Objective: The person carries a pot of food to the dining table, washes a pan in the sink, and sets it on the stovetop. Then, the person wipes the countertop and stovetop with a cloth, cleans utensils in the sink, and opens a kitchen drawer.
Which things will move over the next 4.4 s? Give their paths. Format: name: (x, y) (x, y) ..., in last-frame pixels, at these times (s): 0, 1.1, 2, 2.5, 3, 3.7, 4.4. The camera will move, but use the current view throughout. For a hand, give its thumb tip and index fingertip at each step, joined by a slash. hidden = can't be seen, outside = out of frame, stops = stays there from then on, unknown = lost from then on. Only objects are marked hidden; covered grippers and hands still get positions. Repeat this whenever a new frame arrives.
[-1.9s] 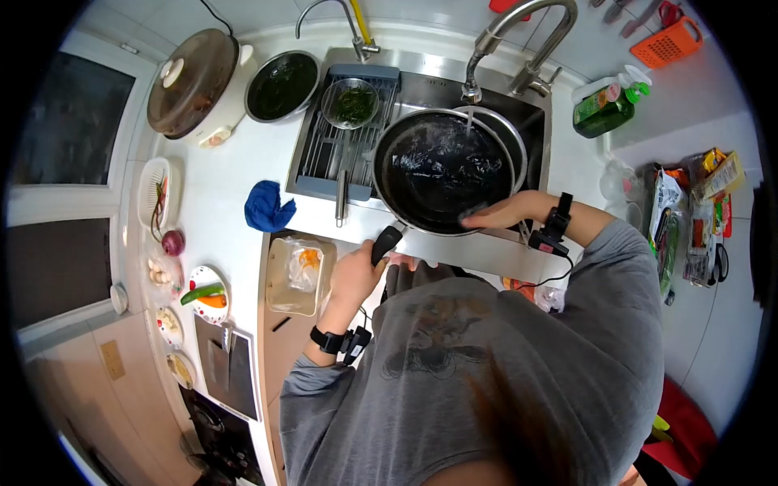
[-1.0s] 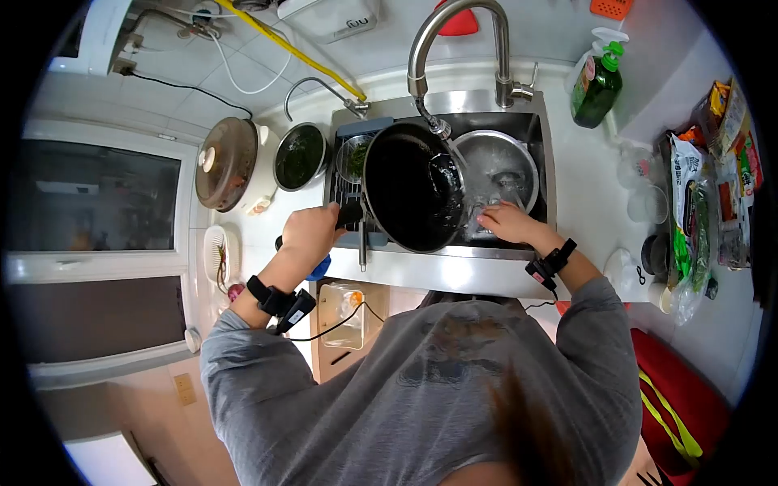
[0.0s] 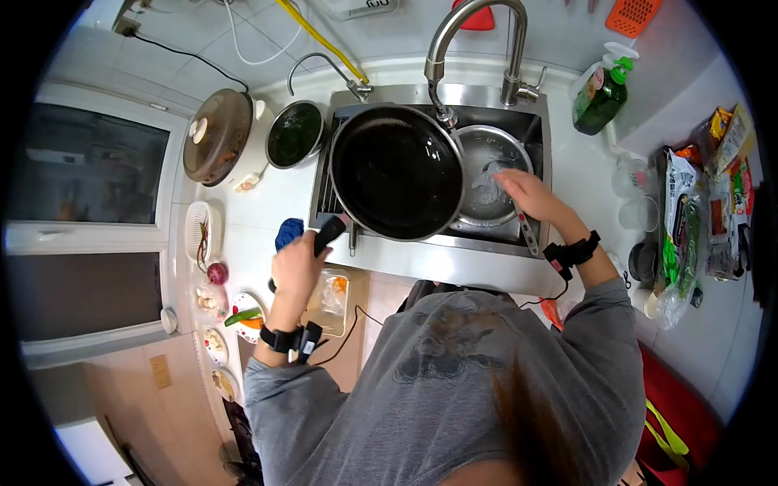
black frying pan: (396, 173) (413, 201) stops
small gray scrubbing rag: (490, 183) (404, 236) (428, 190) (430, 166) (366, 233) (416, 155) (436, 244)
left hand: (328, 247)/(313, 240) (379, 284)/(366, 279) (378, 284)/(366, 281) (376, 285)/(366, 278) (376, 282)/(365, 276) (377, 285)/(366, 281) (380, 292)/(372, 284)
right hand: (504, 178)/(498, 174) (434, 241)/(423, 235) (447, 205)/(448, 186) (452, 175)/(446, 157) (387, 232)/(383, 225) (440, 162)/(437, 146) (461, 242)/(454, 243)

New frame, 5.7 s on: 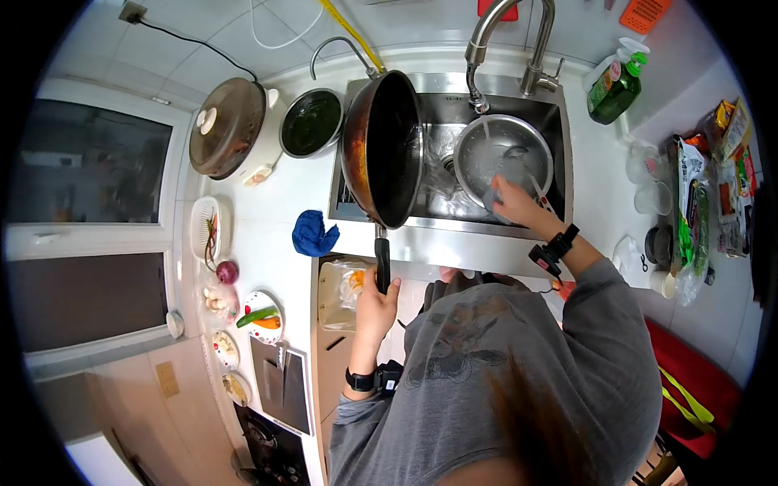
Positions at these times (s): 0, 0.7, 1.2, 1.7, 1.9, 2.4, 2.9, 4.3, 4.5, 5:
black frying pan: (384, 149) (354, 144) (458, 152) (482, 136) (463, 127) (452, 144) (424, 155) (251, 439) (249, 454) (248, 448)
small gray scrubbing rag: (492, 197) (402, 183) stops
left hand: (396, 277)/(382, 268) (365, 283)/(344, 271) (442, 256)/(441, 252) (489, 266)/(488, 255) (485, 258)/(480, 245) (465, 268)/(454, 257) (438, 287)/(421, 274) (314, 474)/(311, 470) (299, 478)/(297, 474) (286, 479)/(286, 476)
right hand: (498, 202)/(495, 188) (414, 188)/(406, 169) (556, 144)/(553, 138) (556, 66)/(556, 70) (553, 70)/(560, 73) (549, 91)/(554, 79) (521, 177)/(529, 178) (310, 466)/(320, 468) (294, 475)/(304, 477) (285, 474)/(293, 477)

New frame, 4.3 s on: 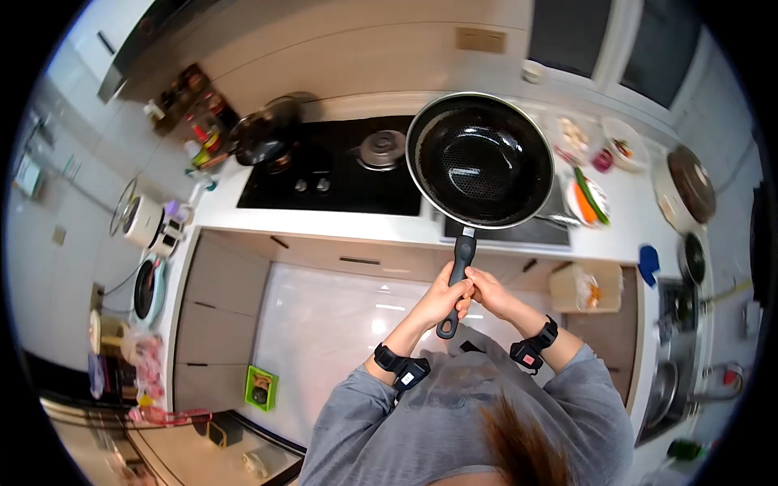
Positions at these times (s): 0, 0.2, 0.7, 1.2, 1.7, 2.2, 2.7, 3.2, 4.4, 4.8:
black frying pan: (479, 160) (410, 137) (385, 129) stops
blue cloth: (648, 264) (648, 264) (648, 264) (648, 264) (648, 264) (648, 264) (648, 264) (648, 264) (671, 306) (655, 349)
left hand: (470, 278)/(469, 269) (406, 229)/(405, 223) (349, 188)/(351, 188) (324, 174)/(327, 173) (314, 165)/(319, 160) (310, 151)/(309, 135) (432, 213)/(439, 197) (547, 261)/(555, 248) (647, 289)/(647, 281) (646, 324)/(643, 316)
right hand: (467, 264)/(460, 281) (403, 218)/(399, 235) (351, 185)/(345, 197) (330, 169)/(321, 177) (323, 157)/(316, 169) (364, 185)/(359, 198) (493, 254)/(479, 254) (597, 309)/(583, 302) (664, 314)/(674, 311) (654, 337)/(662, 331)

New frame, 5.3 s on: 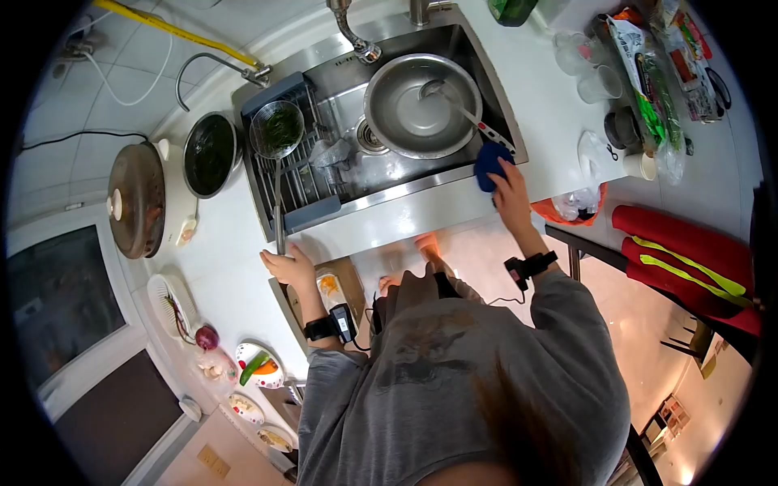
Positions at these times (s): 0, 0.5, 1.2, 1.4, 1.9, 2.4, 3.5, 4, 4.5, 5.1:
blue cloth: (491, 165) (500, 163) (322, 171) (322, 134) (355, 124) (313, 192) (375, 469) outside outside (369, 465)
left hand: (289, 240)/(263, 246) (314, 241)/(286, 237) (293, 240)/(268, 231) (284, 241)/(275, 228) (316, 224)/(316, 217) (291, 221)/(283, 206) (396, 476)/(385, 485) outside outside (378, 477)/(373, 480)
right hand: (500, 186)/(492, 170) (498, 180)/(501, 166) (318, 144)/(312, 134) (318, 100)/(318, 93) (341, 77)/(340, 75) (275, 159)/(271, 164) (346, 473)/(342, 466) outside outside (357, 452)/(345, 449)

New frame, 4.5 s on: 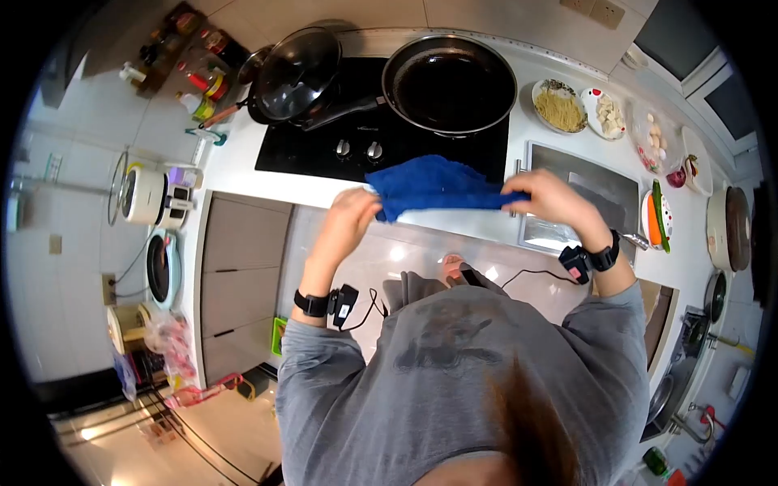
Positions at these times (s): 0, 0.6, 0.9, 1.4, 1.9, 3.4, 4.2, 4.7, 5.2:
blue cloth: (435, 187) (428, 196) (418, 193) (411, 187) (465, 173) (402, 150) (346, 135) (302, 166) (404, 177)
left hand: (377, 202)/(375, 197) (384, 190)/(380, 176) (389, 183)/(389, 171) (374, 183)/(371, 169) (370, 182)/(365, 168) (352, 174)/(347, 162) (311, 196)/(305, 187) (296, 216)/(288, 207) (348, 184)/(346, 172)
right hand: (509, 207)/(508, 193) (476, 202)/(498, 193) (445, 185)/(455, 181) (403, 194)/(397, 176) (451, 175)/(466, 155) (413, 163)/(402, 149) (335, 136)/(340, 132) (295, 174)/(288, 168) (407, 187)/(398, 176)

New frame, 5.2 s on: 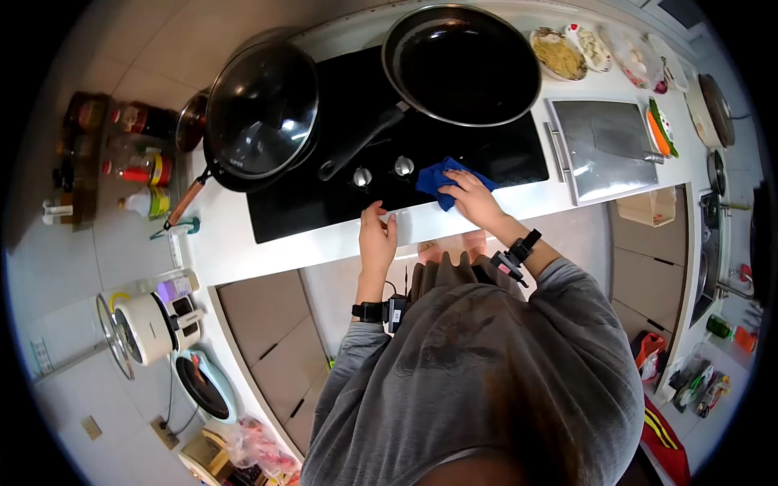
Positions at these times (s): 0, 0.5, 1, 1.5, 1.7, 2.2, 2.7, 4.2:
blue cloth: (447, 181) (461, 174) (528, 148) (476, 205) (533, 196) (545, 190) (427, 173) (442, 149)
left hand: (391, 214)/(380, 201) (418, 207)/(408, 192) (421, 199)/(410, 185) (421, 197)/(412, 182) (425, 196)/(417, 182) (410, 195)/(400, 182) (402, 192)/(391, 182) (395, 192)/(386, 182)
right hand: (455, 192)/(441, 183) (460, 179)/(450, 168) (534, 159)/(534, 141) (468, 216)/(457, 206) (522, 206)/(518, 187) (550, 198)/(550, 180) (428, 179)/(415, 163) (447, 156)/(438, 140)

